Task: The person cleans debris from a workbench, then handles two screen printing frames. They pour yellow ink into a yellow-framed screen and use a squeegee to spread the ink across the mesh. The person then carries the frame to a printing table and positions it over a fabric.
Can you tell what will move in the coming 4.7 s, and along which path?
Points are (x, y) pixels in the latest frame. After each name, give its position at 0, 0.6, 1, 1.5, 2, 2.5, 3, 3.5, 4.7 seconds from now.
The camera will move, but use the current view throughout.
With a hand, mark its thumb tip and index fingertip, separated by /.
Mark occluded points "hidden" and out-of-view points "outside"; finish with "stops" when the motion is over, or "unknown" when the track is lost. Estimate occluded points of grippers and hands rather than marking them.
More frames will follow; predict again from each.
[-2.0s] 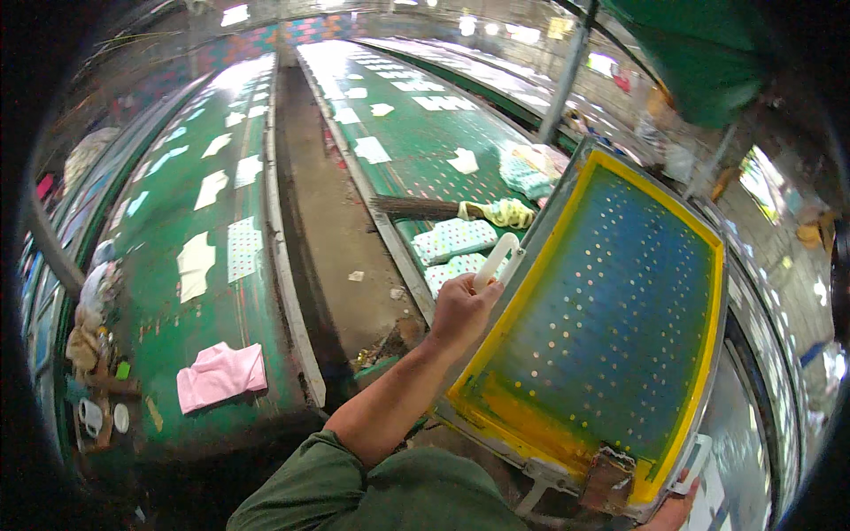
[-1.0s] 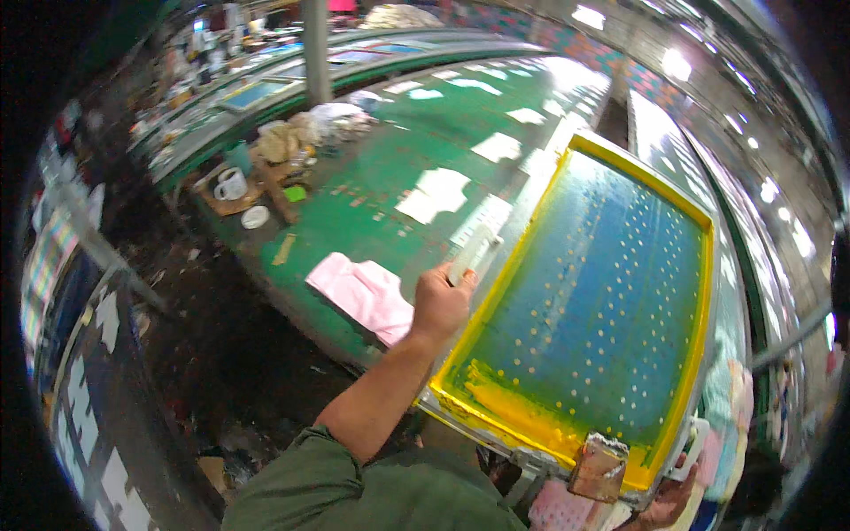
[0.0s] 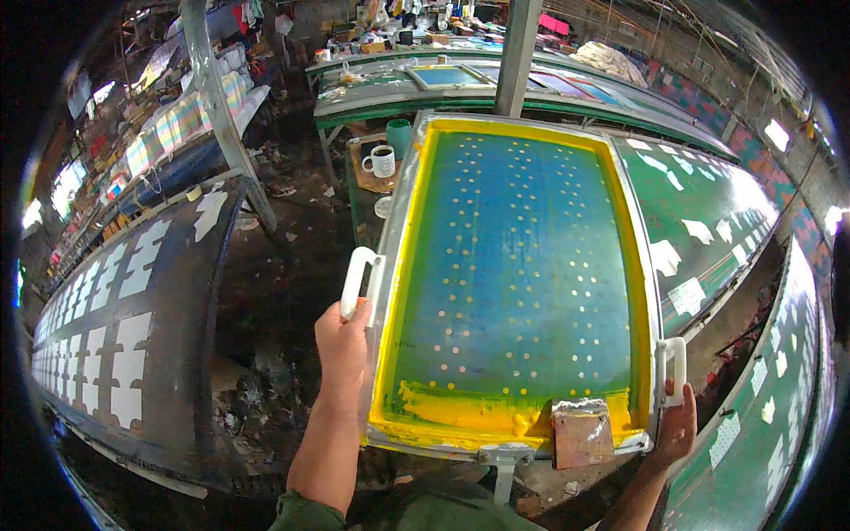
yellow-edged screen printing frame: (515, 272) (485, 256) (495, 260) (478, 289) (492, 281) (559, 276) (564, 275) (556, 281) (531, 287)
small wooden squeegee: (582, 434) (577, 409) (583, 391) (539, 402) (566, 391) (625, 361) stops
left hand: (365, 303)/(367, 303) (332, 316)/(335, 317) (312, 343)/(311, 345) (252, 398)/(250, 396) (296, 364)/(295, 366) (414, 340)/(408, 345) (425, 344)/(418, 343) (424, 346)/(418, 351) (423, 347)/(417, 357)
right hand: (693, 420)/(686, 383) (685, 376)/(669, 341) (676, 332)/(656, 307) (636, 327)/(620, 303) (660, 327)/(638, 294) (682, 310)/(663, 289) (687, 314)/(668, 291) (683, 314)/(664, 296) (642, 389)/(638, 372)

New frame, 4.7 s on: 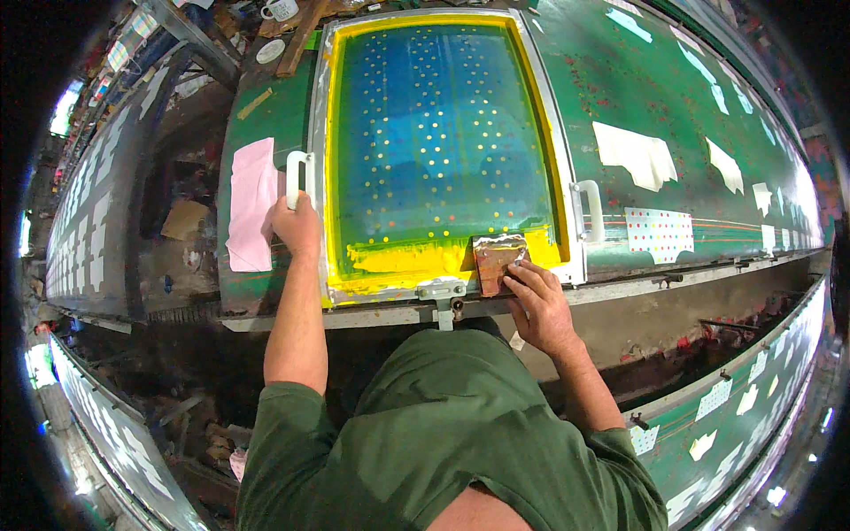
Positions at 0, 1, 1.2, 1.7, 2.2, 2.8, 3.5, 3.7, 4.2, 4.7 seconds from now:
small wooden squeegee: (502, 264) (507, 257) (499, 259) (498, 260) (484, 261) (512, 260) (490, 263) (493, 266) (478, 270) (484, 271)
right hand: (517, 302)/(510, 279) (525, 271)/(512, 253) (524, 273)/(510, 258) (525, 275)/(506, 253) (512, 273)/(490, 251) (544, 262)/(527, 248) (519, 275)/(498, 257) (522, 275)/(501, 257) (501, 290)/(480, 273) (590, 223)/(610, 199)

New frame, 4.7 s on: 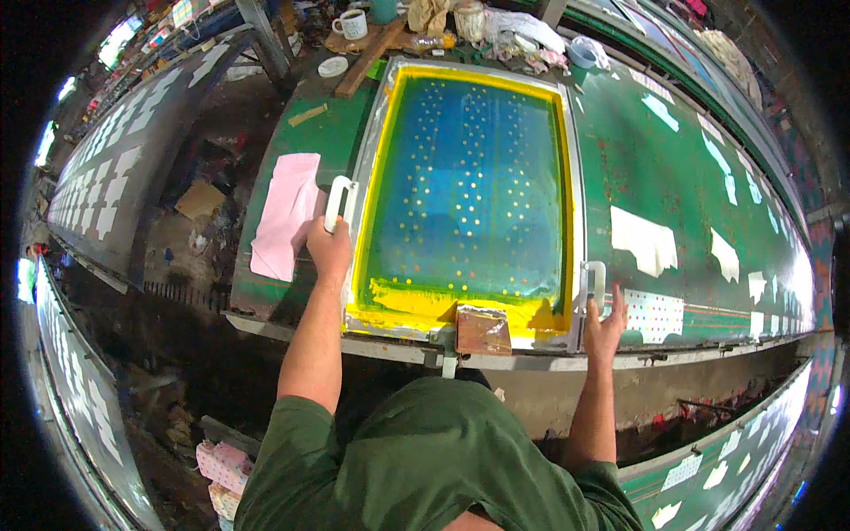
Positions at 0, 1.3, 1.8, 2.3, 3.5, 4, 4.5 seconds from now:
yellow-edged screen printing frame: (469, 196) (501, 247) (490, 244) (487, 216) (491, 210) (495, 191) (495, 199)
small wooden squeegee: (483, 331) (527, 374) (519, 362) (516, 336) (506, 326) (506, 302) (509, 317)
left hand: (340, 219)/(335, 223) (364, 238)/(358, 246) (347, 242)/(343, 248) (348, 224)/(344, 228) (350, 204)/(346, 212) (362, 181)/(355, 188) (356, 198)/(353, 205)
right hand: (588, 304)/(610, 284) (654, 368)/(659, 338) (652, 347)/(650, 319) (649, 317)/(646, 292) (642, 318)/(636, 294) (640, 303)/(635, 281) (643, 306)/(637, 285)

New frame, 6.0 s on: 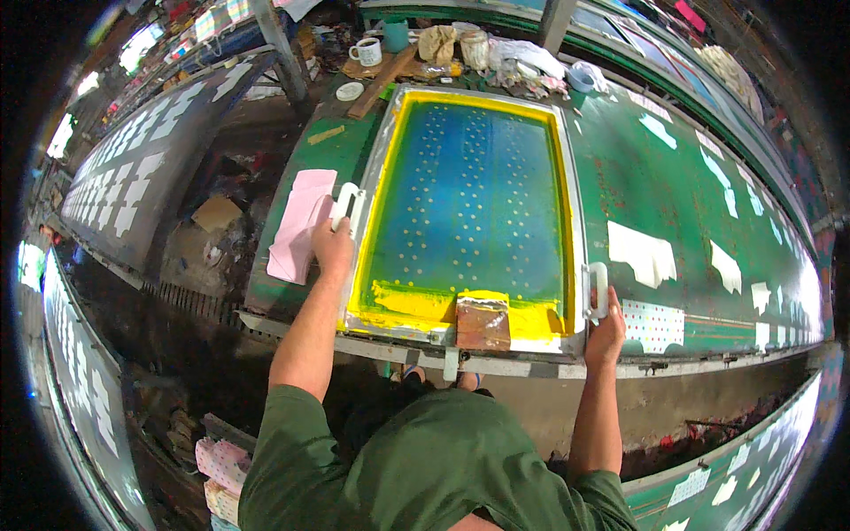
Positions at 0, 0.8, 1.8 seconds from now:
left hand: (348, 219)/(344, 228) (362, 204)/(361, 210) (357, 211)/(355, 219)
right hand: (613, 306)/(610, 287) (632, 315)/(628, 295) (619, 312)/(614, 294)

